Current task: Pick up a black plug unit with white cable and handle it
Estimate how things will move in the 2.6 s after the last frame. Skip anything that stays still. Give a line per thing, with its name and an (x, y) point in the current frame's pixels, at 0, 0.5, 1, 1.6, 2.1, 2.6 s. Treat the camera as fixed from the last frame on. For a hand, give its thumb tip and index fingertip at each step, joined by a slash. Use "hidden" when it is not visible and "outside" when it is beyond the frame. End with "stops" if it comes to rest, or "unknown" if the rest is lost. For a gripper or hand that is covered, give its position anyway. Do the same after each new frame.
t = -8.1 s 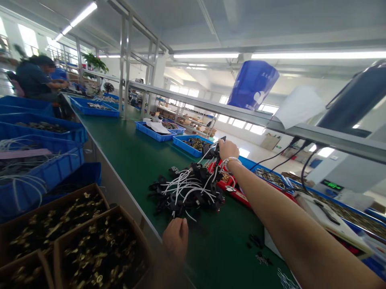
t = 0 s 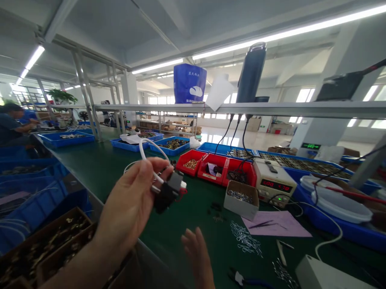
black plug unit with white cable: (169, 189) (219, 266) (238, 268) (229, 275) outside outside
left hand: (149, 156)/(162, 161) (169, 250)/(170, 275) outside/(189, 282) (149, 184)/(139, 176) unknown

